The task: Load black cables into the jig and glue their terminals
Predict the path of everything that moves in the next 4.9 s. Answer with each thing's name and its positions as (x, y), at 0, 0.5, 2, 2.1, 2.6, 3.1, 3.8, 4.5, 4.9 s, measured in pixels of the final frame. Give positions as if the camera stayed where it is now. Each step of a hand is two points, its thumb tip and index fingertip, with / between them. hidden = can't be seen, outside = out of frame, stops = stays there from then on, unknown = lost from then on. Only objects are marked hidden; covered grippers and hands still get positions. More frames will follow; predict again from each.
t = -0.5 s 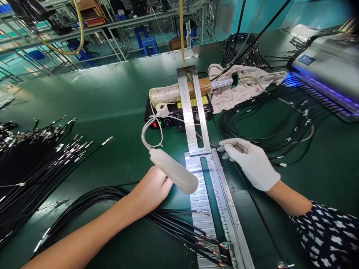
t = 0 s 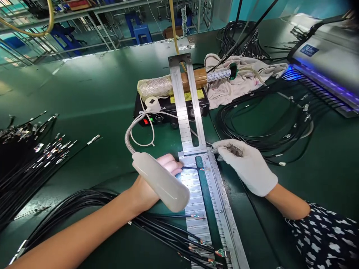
left hand: (178, 167)/(185, 170) (177, 169)/(188, 166) (186, 170)/(193, 171) (186, 169)/(194, 169) (175, 178)/(187, 168) (192, 171)/(203, 165) (179, 201)/(185, 198) (179, 179)/(188, 176) (183, 180)/(195, 174)
right hand: (218, 148)/(214, 146) (220, 155)/(209, 153) (226, 168)/(213, 160) (226, 168)/(213, 160) (225, 168)/(212, 161) (226, 171)/(212, 166) (236, 187)/(221, 188) (230, 172)/(218, 173) (229, 171)/(218, 173)

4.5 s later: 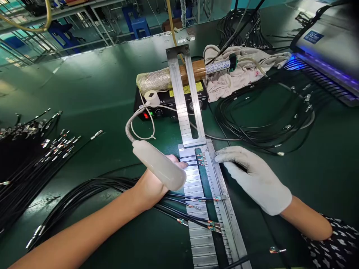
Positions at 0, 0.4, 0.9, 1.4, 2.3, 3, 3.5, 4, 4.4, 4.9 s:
left hand: (178, 170)/(187, 167) (182, 170)/(194, 165) (185, 200)/(189, 198) (168, 172)/(175, 170) (175, 174)/(187, 167) (197, 173)/(207, 169) (164, 200)/(171, 195) (173, 187)/(183, 184) (175, 180)/(189, 176) (172, 182)/(187, 176)
right hand: (228, 163)/(216, 164) (227, 161)/(216, 163) (229, 163)/(217, 166) (227, 163)/(216, 165) (228, 163)/(217, 164) (228, 163)/(216, 165) (220, 187)/(207, 187) (229, 198)/(216, 201) (231, 170)/(221, 172) (229, 171)/(217, 171)

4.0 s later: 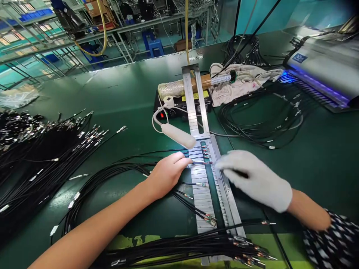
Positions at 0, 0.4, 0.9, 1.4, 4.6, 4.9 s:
left hand: (183, 165)/(190, 165) (185, 161)/(195, 160) (182, 164)/(194, 161) (196, 179)/(200, 176) (189, 167)/(189, 170) (187, 163)/(194, 165)
right hand: (226, 173)/(216, 174) (229, 156)/(221, 158) (228, 157)/(218, 157) (231, 164)/(221, 163) (223, 162)/(219, 161) (224, 158)/(216, 159)

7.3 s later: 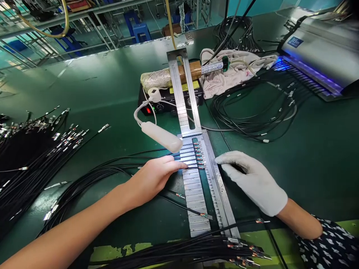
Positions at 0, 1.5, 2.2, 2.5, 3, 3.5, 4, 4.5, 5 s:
black cable with metal terminals: hidden (172, 184) hidden hidden hidden (158, 184) (160, 183) (172, 172) (169, 172)
left hand: (174, 168)/(188, 168) (180, 167)/(188, 166) (183, 175)/(194, 169) (196, 173)/(204, 166) (195, 171)/(203, 166) (161, 193)/(169, 189) (170, 186)/(173, 187) (186, 175)/(194, 173) (180, 182)/(193, 174)

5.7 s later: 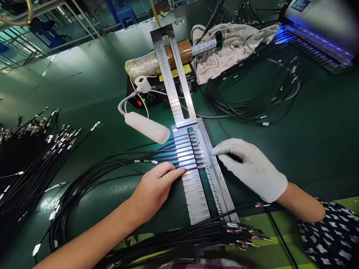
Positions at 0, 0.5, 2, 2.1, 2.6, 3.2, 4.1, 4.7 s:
looped bundle of black cables: (81, 184) (81, 184) (42, 226) (49, 219) (56, 194) stops
black cable with metal terminals: hidden hidden hidden hidden (123, 213) (156, 185) (166, 171) (165, 173)
left hand: (172, 176)/(185, 171) (170, 179)/(184, 170) (133, 266)/(135, 230) (119, 246)/(129, 224) (120, 214)/(123, 218) (172, 185)/(185, 179) (175, 180)/(188, 176) (175, 186)/(188, 177)
right hand: (222, 155)/(214, 156) (222, 153)/(213, 155) (198, 240)/(184, 223) (202, 228)/(190, 206) (222, 180)/(215, 171) (226, 161)/(218, 159) (224, 161)/(215, 160) (223, 160)/(215, 162)

